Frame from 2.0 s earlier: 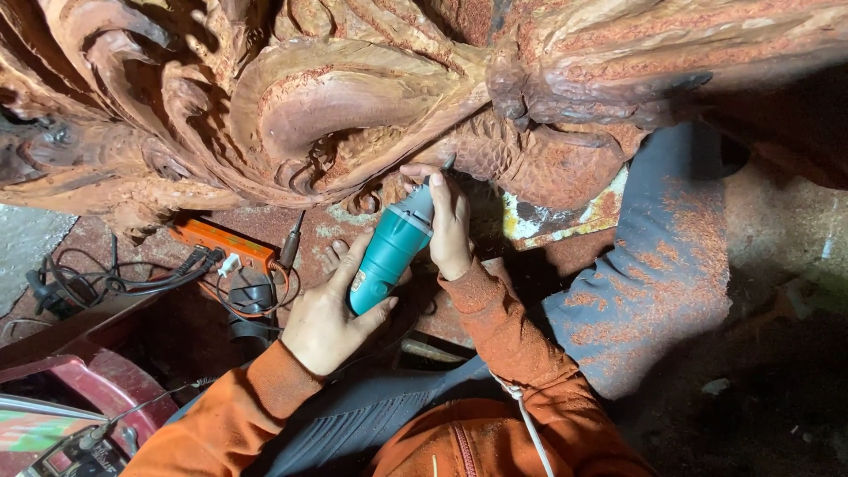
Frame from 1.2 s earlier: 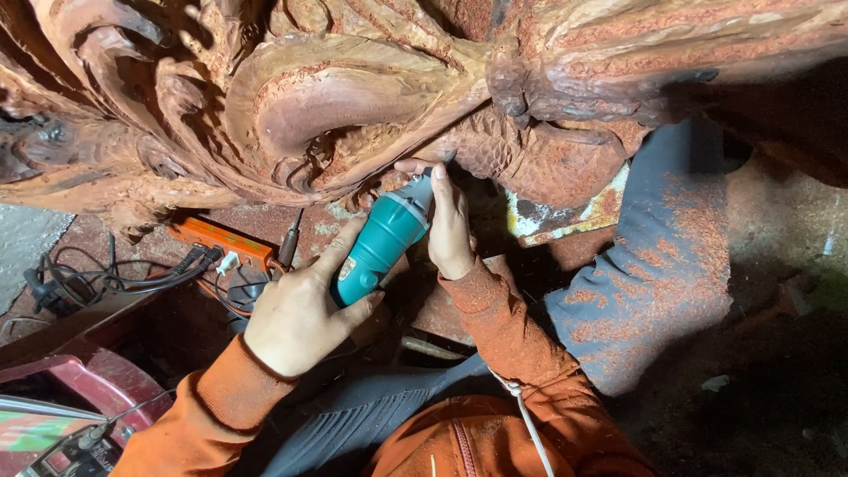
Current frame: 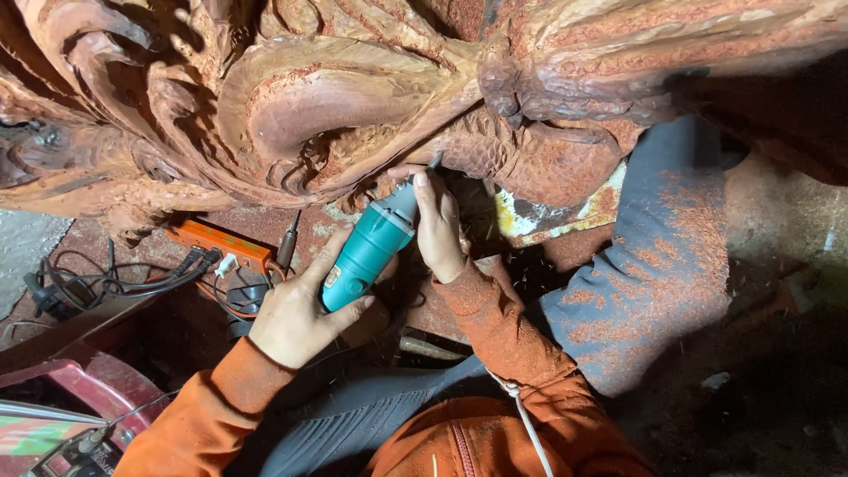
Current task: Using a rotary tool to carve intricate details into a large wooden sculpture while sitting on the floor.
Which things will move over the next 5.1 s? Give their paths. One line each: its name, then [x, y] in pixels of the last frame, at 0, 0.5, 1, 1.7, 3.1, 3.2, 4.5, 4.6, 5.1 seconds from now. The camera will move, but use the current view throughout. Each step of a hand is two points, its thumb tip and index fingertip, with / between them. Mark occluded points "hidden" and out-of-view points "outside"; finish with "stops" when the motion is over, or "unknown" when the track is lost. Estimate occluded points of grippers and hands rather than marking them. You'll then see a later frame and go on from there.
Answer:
left hand: [367, 306]/[344, 226] [369, 301]/[346, 226] [344, 306]/[333, 220] [340, 294]/[331, 204] [359, 307]/[347, 224] [362, 302]/[348, 222] [384, 289]/[364, 222] stops
right hand: [421, 175]/[388, 174] [418, 175]/[391, 173] [416, 174]/[383, 173] [428, 164]/[384, 177] [426, 178]/[390, 180] [424, 181]/[393, 184] [427, 181]/[407, 185] stops

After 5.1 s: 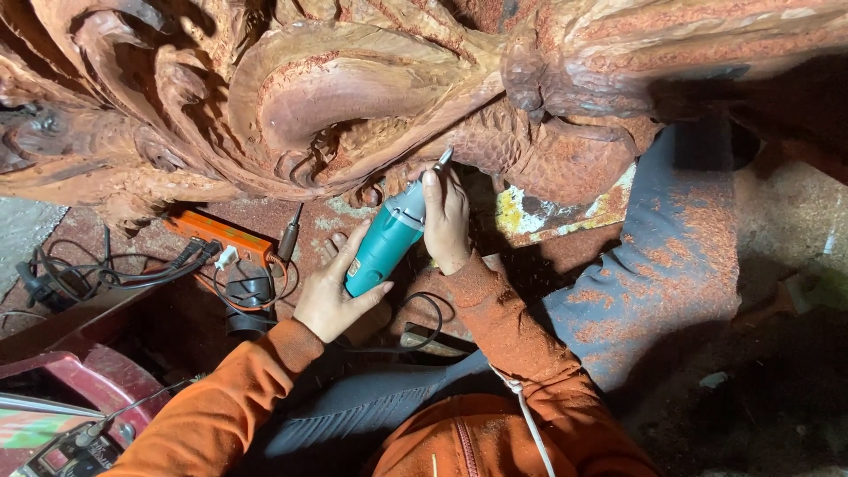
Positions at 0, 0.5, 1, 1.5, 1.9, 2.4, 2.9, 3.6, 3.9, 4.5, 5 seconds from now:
left hand: [391, 289]/[368, 224] [395, 294]/[368, 225] [392, 296]/[369, 225] [391, 293]/[373, 219] [380, 296]/[365, 223] [380, 304]/[361, 225] [386, 305]/[365, 224] [391, 311]/[366, 236] [392, 313]/[369, 236] [383, 300]/[370, 227] [377, 286]/[367, 215]
right hand: [431, 176]/[410, 179] [432, 175]/[411, 182] [432, 176]/[407, 182] [439, 174]/[413, 179] [440, 179]/[413, 185] [437, 178]/[409, 180] [440, 170]/[407, 171] [439, 177]/[407, 181] [443, 178]/[410, 182] [451, 181]/[418, 183] [438, 184]/[423, 191]

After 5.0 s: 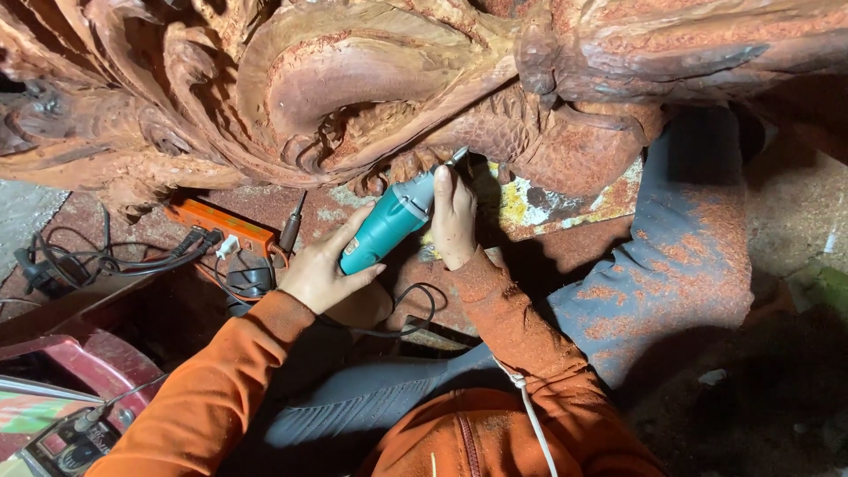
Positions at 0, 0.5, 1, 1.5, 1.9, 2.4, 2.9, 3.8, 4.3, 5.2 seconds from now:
teal rotary carving tool: [391, 221] [398, 223] [411, 234] [412, 231] [414, 234] [414, 235] [416, 232] [420, 224] [421, 223] [401, 203]
left hand: [381, 274]/[371, 202] [382, 276]/[375, 207] [413, 289]/[389, 221] [413, 287]/[387, 219] [415, 290]/[389, 220] [413, 291]/[391, 222] [409, 286]/[391, 218] [410, 281]/[392, 217] [412, 282]/[392, 216] [370, 258]/[375, 190]
right hand: [443, 172]/[428, 180] [453, 177]/[436, 173] [454, 172]/[415, 189] [452, 171]/[427, 189] [442, 164]/[415, 189] [454, 171]/[427, 191] [447, 168]/[419, 186] [468, 174]/[445, 181] [467, 173]/[445, 177] [461, 163]/[440, 181]

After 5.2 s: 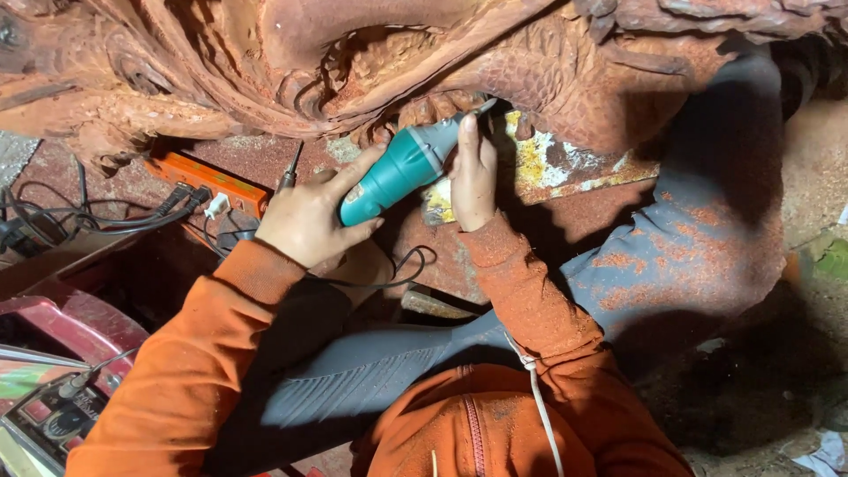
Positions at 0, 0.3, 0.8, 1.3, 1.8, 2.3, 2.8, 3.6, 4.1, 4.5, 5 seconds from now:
teal rotary carving tool: [404, 164] [412, 159] [426, 164] [431, 173] [435, 174] [445, 175] [452, 131] [431, 182] [426, 170] [429, 172] [432, 174]
left hand: [370, 225]/[377, 147] [373, 216]/[383, 138] [393, 222]/[397, 144] [406, 225]/[404, 162] [418, 230]/[407, 165] [427, 227]/[424, 153] [398, 170]/[432, 108] [412, 245]/[404, 161] [401, 226]/[398, 150] [410, 224]/[403, 152] [417, 228]/[406, 157]
right hand: [471, 121]/[447, 143] [481, 119]/[455, 110] [494, 120]/[459, 125] [494, 124]/[444, 131] [494, 126]/[442, 131] [506, 129]/[468, 126] [524, 105]/[487, 80] [488, 128]/[460, 132] [482, 124]/[464, 129] stops

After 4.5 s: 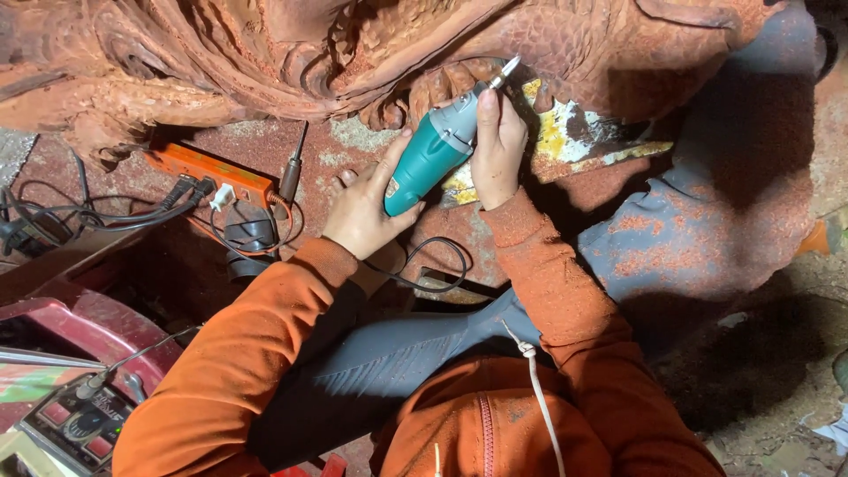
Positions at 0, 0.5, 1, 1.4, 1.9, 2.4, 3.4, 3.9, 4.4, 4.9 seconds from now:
teal rotary carving tool: [432, 152] [435, 155] [439, 159] [439, 162] [461, 174] [470, 172] [485, 173] [480, 177] [463, 179] [445, 171]
left hand: [414, 209]/[403, 133] [421, 213]/[406, 138] [441, 213]/[411, 128] [443, 214]/[412, 130] [463, 240]/[427, 159] [476, 242]/[435, 161] [499, 257]/[444, 164] [493, 256]/[442, 167] [462, 254]/[430, 168] [439, 245]/[416, 156]
right hand: [488, 98]/[469, 107] [490, 96]/[466, 106] [484, 92]/[458, 110] [483, 94]/[464, 111] [506, 86]/[473, 79] [513, 79]/[476, 69] [516, 70]/[480, 62] [517, 75]/[481, 66] [507, 83]/[473, 72] [498, 85]/[470, 77]

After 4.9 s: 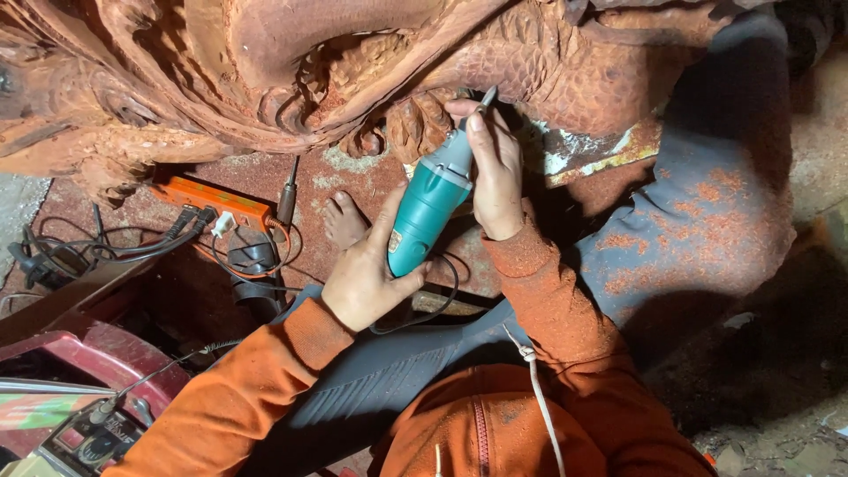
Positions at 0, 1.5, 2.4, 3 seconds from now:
teal rotary carving tool: [431, 201] [403, 187] stops
left hand: [430, 272]/[402, 186] [387, 253]/[373, 169] [394, 252]/[375, 169] [381, 245]/[371, 162]
right hand: [476, 118]/[451, 108] [456, 118]/[438, 124] [450, 117]/[435, 127] [454, 118]/[439, 136]

